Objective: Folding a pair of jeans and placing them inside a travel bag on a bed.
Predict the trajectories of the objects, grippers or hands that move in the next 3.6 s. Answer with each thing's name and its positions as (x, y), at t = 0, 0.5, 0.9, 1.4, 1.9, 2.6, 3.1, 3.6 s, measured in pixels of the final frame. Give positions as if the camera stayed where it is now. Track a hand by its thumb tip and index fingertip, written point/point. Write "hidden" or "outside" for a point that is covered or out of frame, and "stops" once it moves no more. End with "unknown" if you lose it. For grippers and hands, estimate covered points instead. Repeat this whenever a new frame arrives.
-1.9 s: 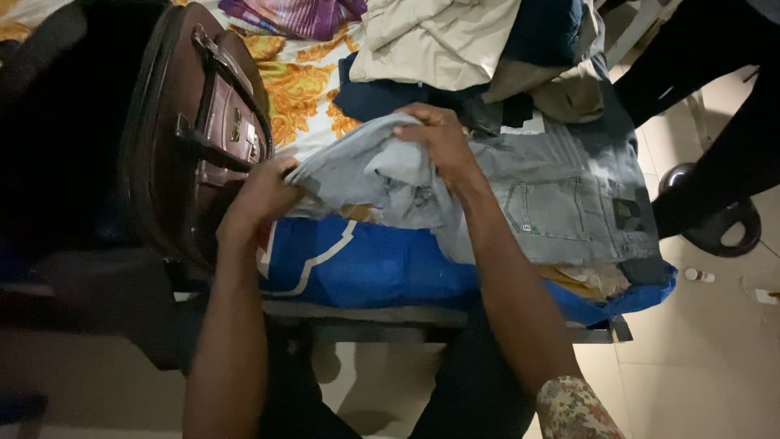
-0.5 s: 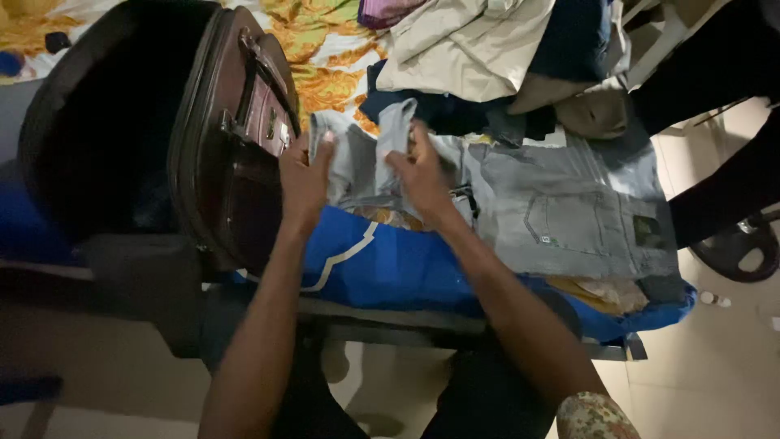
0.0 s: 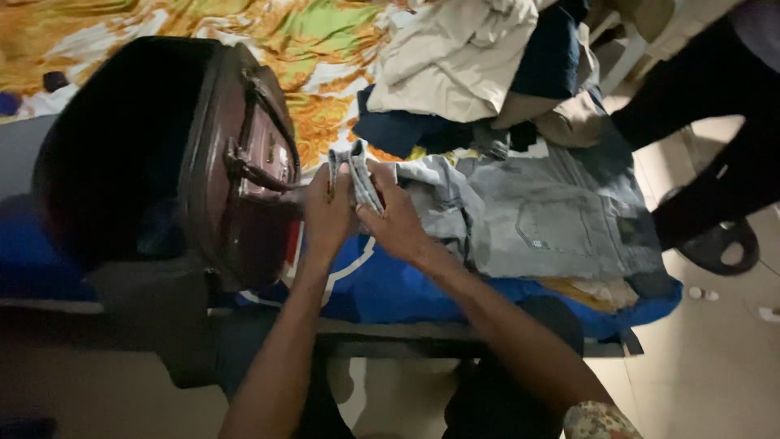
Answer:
light grey jeans: (490, 213) (493, 212) (503, 215) stops
left hand: (346, 169)/(348, 178) (359, 173)/(363, 173) (378, 187)/(373, 190) (387, 177)/(384, 184) (377, 184)/(375, 186) (360, 184)/(355, 181) (364, 181)/(357, 184) (358, 178)/(351, 181)
right hand: (362, 209)/(369, 162) (373, 221)/(376, 171) (391, 192)/(393, 176) (393, 194)/(400, 178) (382, 194)/(392, 176) (379, 196)/(390, 170) (369, 210)/(379, 179) (368, 212)/(374, 183)

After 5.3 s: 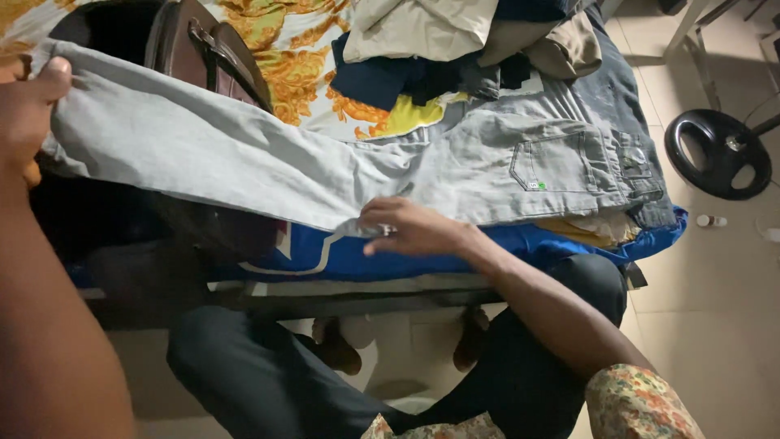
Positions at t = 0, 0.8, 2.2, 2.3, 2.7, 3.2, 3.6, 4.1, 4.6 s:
light grey jeans: (384, 177) (384, 185) (485, 189) (481, 188) (482, 181) (483, 178) (494, 171) stops
left hand: (23, 61)/(22, 70) (46, 98)/(11, 95) (488, 138)/(476, 132) (488, 161)/(485, 157) (408, 168)/(410, 161) (390, 163)/(374, 145) (397, 174)/(380, 146) (398, 180)/(377, 153) (386, 186)/(370, 146)
right hand: (373, 246)/(359, 224) (396, 162)/(397, 159) (494, 103)/(466, 117) (480, 137)/(471, 142) (512, 150)/(515, 135) (519, 155)/(533, 136) (554, 136)/(553, 132) (554, 148)/(561, 136) (550, 153)/(560, 138)

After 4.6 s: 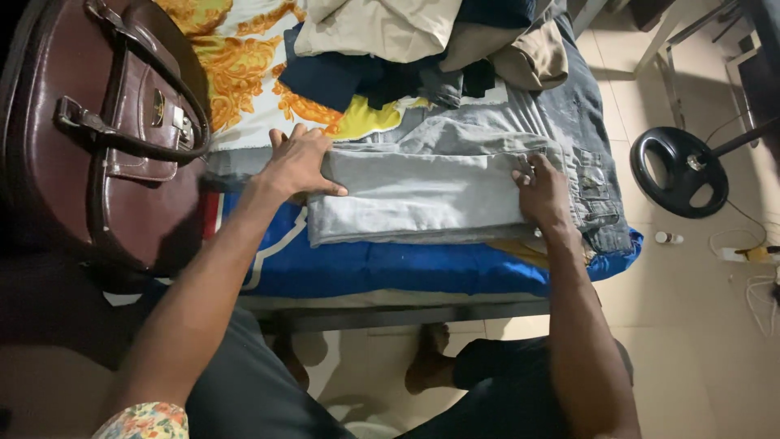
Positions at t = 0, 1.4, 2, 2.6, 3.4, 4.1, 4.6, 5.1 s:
light grey jeans: (457, 189) (453, 191) (467, 190) (468, 186) (457, 191) (419, 175) (423, 183) (414, 173)
left hand: (342, 198)/(329, 153) (342, 143)/(347, 144) (365, 139)/(362, 146) (351, 162)/(366, 150) (354, 150)/(356, 145) (354, 173)/(336, 138) (363, 188)/(340, 140) (360, 192)/(350, 142)
right hand: (516, 174)/(529, 159) (318, 248)/(325, 241) (336, 231)/(339, 241) (323, 232)/(331, 239) (324, 226)/(320, 245) (430, 197)/(420, 218) (491, 172)/(490, 183) (479, 166)/(483, 174)

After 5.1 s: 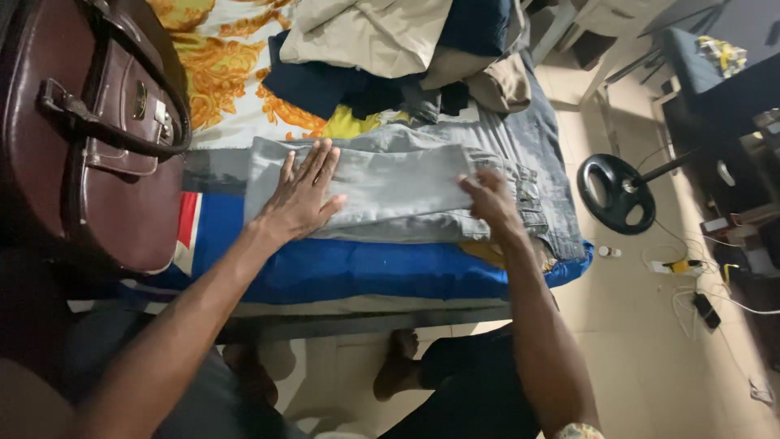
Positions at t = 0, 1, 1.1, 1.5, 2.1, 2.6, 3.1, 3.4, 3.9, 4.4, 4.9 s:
light grey jeans: (396, 183) (405, 184) (404, 183) (407, 182) (409, 182) (404, 185) (416, 187) (418, 184) (414, 187) (403, 187) (401, 189)
left hand: (343, 201)/(333, 150) (361, 225)/(355, 172) (360, 242)/(360, 186) (333, 225)/(346, 198) (325, 237)/(330, 198) (296, 221)/(310, 192) (313, 222)/(324, 191) (314, 191)/(303, 166) (288, 170)/(268, 150) (290, 166)/(257, 138) (292, 140)/(285, 140)
right hand: (458, 178)/(461, 186) (480, 198)/(492, 186) (469, 196)/(473, 177) (366, 254)/(359, 237) (344, 270)/(348, 227) (329, 238)/(338, 235) (313, 224)/(311, 195) (312, 223)/(310, 196) (287, 222)/(285, 193) (268, 264)/(290, 252) (386, 174)/(379, 170)

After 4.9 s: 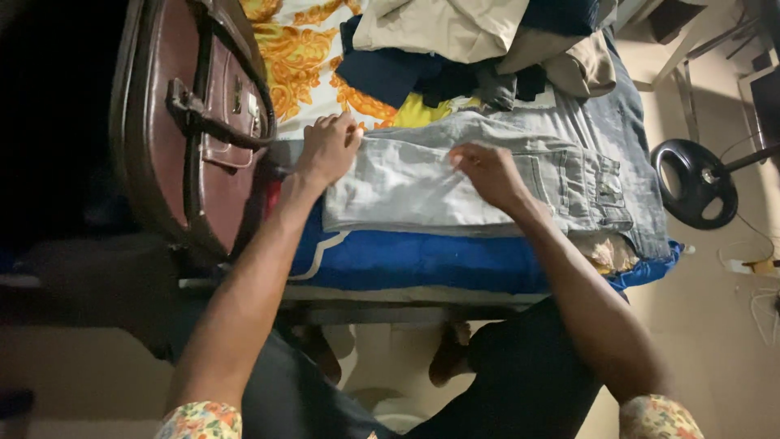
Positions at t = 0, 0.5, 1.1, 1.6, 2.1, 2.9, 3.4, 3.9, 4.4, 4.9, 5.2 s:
left hand: (360, 131)/(352, 131) (355, 147)/(342, 139) (347, 129)/(339, 128) (347, 125)/(332, 136) (374, 131)/(366, 126) (419, 194)/(412, 156) (381, 161)/(353, 127) (427, 183)/(426, 145) (391, 179)/(380, 142) (356, 170)/(322, 135) (411, 186)/(392, 150)
right hand: (456, 166)/(449, 162) (447, 126)/(443, 109) (443, 130)/(439, 121) (475, 120)/(474, 103) (523, 157)/(529, 160) (518, 168)/(534, 161) (522, 175)/(542, 172) (493, 186)/(490, 173) (464, 192)/(482, 159) (478, 191)/(511, 162) (475, 192)/(506, 164)

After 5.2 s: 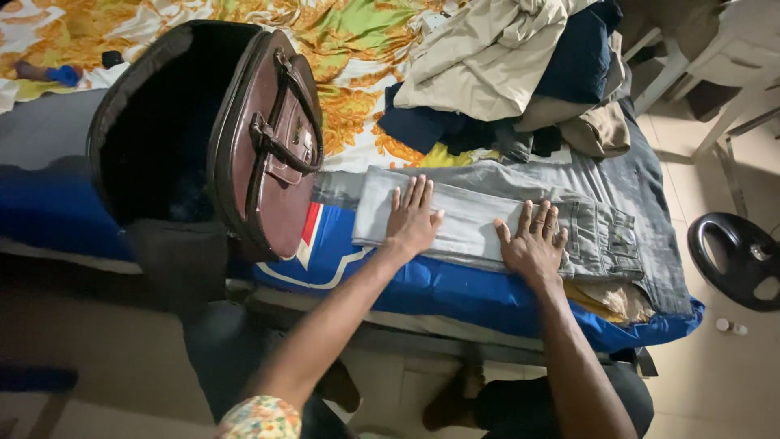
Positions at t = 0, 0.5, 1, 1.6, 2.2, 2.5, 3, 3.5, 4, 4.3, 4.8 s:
left hand: (441, 213)/(427, 180) (415, 186)/(396, 158) (439, 194)/(441, 160) (479, 212)/(475, 183) (471, 205)/(471, 181) (463, 211)/(464, 182) (419, 189)/(395, 159) (415, 188)/(393, 159) (454, 207)/(464, 179) (472, 201)/(476, 172) (475, 203)/(472, 177)
right hand: (499, 222)/(530, 200) (519, 213)/(544, 195) (517, 211)/(548, 192) (526, 207)/(554, 189) (468, 205)/(484, 178) (492, 207)/(515, 186) (496, 204)/(530, 187) (497, 207)/(526, 189) (479, 198)/(491, 172) (476, 191)/(486, 168) (482, 168)/(482, 154)

